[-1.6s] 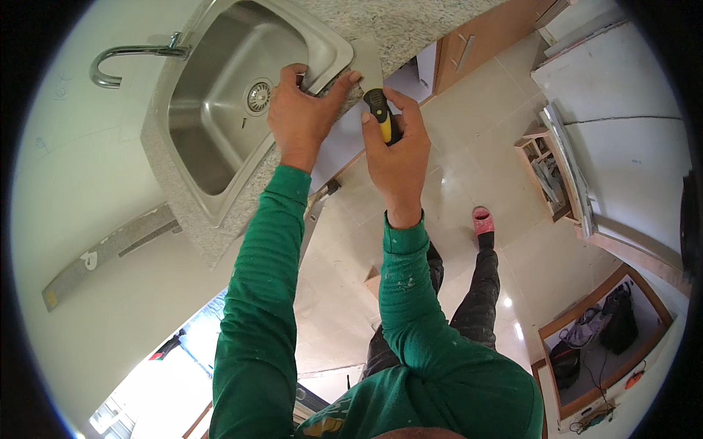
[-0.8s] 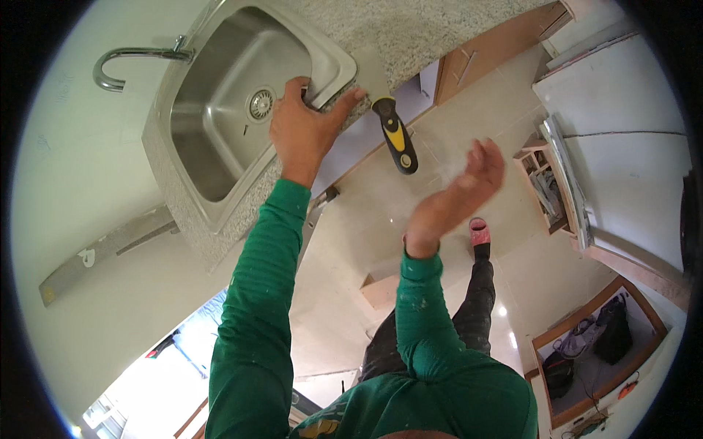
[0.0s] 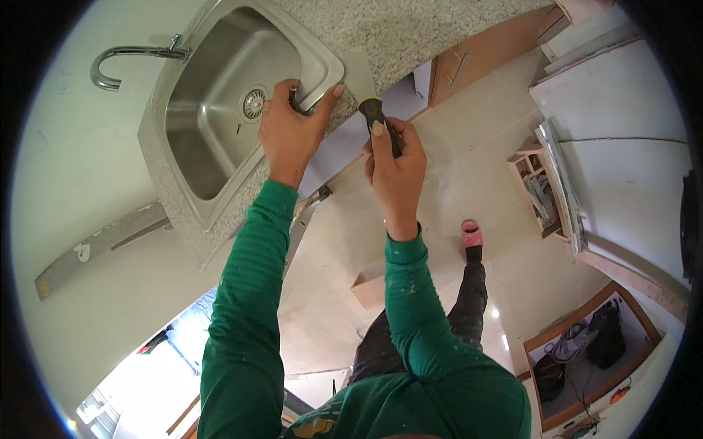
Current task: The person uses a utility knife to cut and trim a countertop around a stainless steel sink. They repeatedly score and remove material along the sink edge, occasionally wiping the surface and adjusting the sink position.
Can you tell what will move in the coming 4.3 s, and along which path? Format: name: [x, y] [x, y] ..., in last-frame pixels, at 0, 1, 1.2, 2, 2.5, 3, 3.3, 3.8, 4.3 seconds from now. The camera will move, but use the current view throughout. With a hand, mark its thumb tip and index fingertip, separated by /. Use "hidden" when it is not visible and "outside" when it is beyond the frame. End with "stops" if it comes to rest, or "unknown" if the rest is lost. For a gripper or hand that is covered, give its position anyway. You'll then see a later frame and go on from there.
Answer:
putty knife with black and yellow handle: [372, 111] [383, 102] [383, 102] [373, 83] [363, 83] [389, 36] [384, 63] [390, 54] [427, 84]
left hand: [342, 93]/[298, 90] [338, 88]/[298, 87] [340, 94]/[301, 93] [332, 81]/[300, 83] [327, 89]/[296, 90] [338, 93]/[299, 89] [335, 92]/[299, 88] [338, 90]/[301, 86] [303, 80]/[302, 87]
right hand: [378, 125]/[387, 118] [482, 122]/[486, 99] [468, 132]/[483, 108] [407, 100]/[452, 65] [388, 107]/[420, 83] [405, 50]/[409, 37] [393, 83]/[404, 63] [415, 70]/[417, 49] [461, 103]/[457, 85]

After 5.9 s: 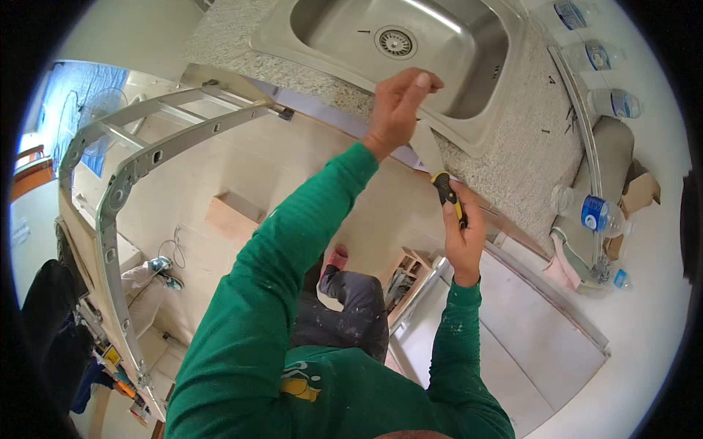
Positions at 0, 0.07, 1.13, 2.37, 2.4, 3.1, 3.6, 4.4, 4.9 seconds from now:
putty knife with black and yellow handle: [442, 182] [439, 179] [357, 110] [334, 88] [318, 81] [315, 81] [300, 74] [314, 88] [314, 88]
left hand: [419, 76]/[438, 85] [407, 74]/[426, 81] [377, 113]/[384, 102] [385, 110]/[389, 101] [374, 101]/[378, 94] [352, 94]/[355, 93] [342, 65]/[352, 74] [264, 75]/[274, 73] [187, 26]/[185, 32]
right hand: [445, 202]/[451, 183] [445, 201]/[450, 181] [365, 140]/[367, 115] [356, 134]/[360, 115] [350, 129]/[354, 110] [334, 134]/[336, 113] [334, 105]/[337, 86] [358, 111]/[358, 86] [353, 114]/[366, 84]

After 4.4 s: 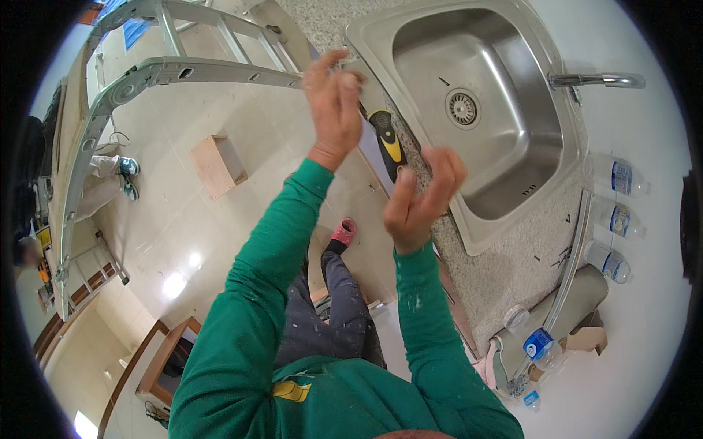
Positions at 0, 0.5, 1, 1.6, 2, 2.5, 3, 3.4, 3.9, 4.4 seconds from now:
putty knife with black and yellow handle: [381, 122] [381, 122] [381, 122] [383, 107] [373, 108] [366, 106] [377, 101] [370, 100] [370, 100] [361, 99]
left hand: [346, 72]/[353, 74] outside outside outside outside stops
right hand: [409, 170]/[426, 150] [404, 173]/[433, 152] [399, 154]/[428, 139] [419, 142]/[439, 136] [381, 143]/[413, 131] [404, 167]/[434, 158] [394, 102]/[406, 103] [392, 144]/[419, 134] [365, 139]/[394, 124] [376, 128]/[393, 125]

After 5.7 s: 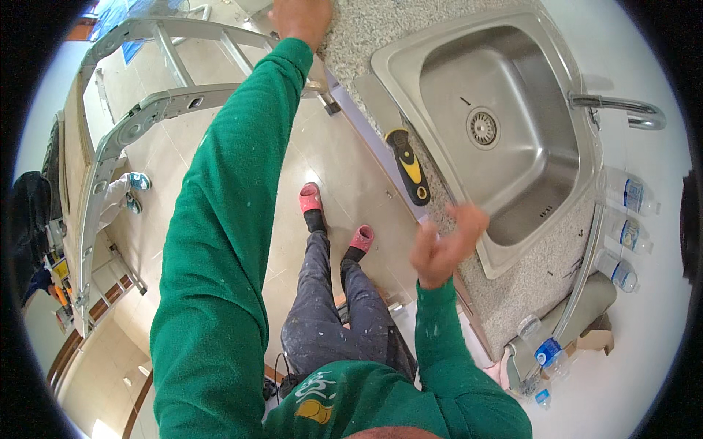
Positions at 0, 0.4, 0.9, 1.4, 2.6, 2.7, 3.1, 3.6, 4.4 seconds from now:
putty knife with black and yellow handle: [398, 139] [398, 139] [398, 139] [398, 139] [381, 131] [382, 132] [385, 132] [390, 149] [392, 125]
left hand: outside outside outside outside [406, 156]/[373, 136] [408, 155]/[374, 137] [414, 151]/[382, 135] [406, 157]/[371, 136] [413, 134]/[392, 110]
right hand: [410, 186]/[433, 179] [410, 209]/[432, 211] [405, 190]/[425, 189] [557, 214]/[570, 215] [563, 183]/[575, 184] stops

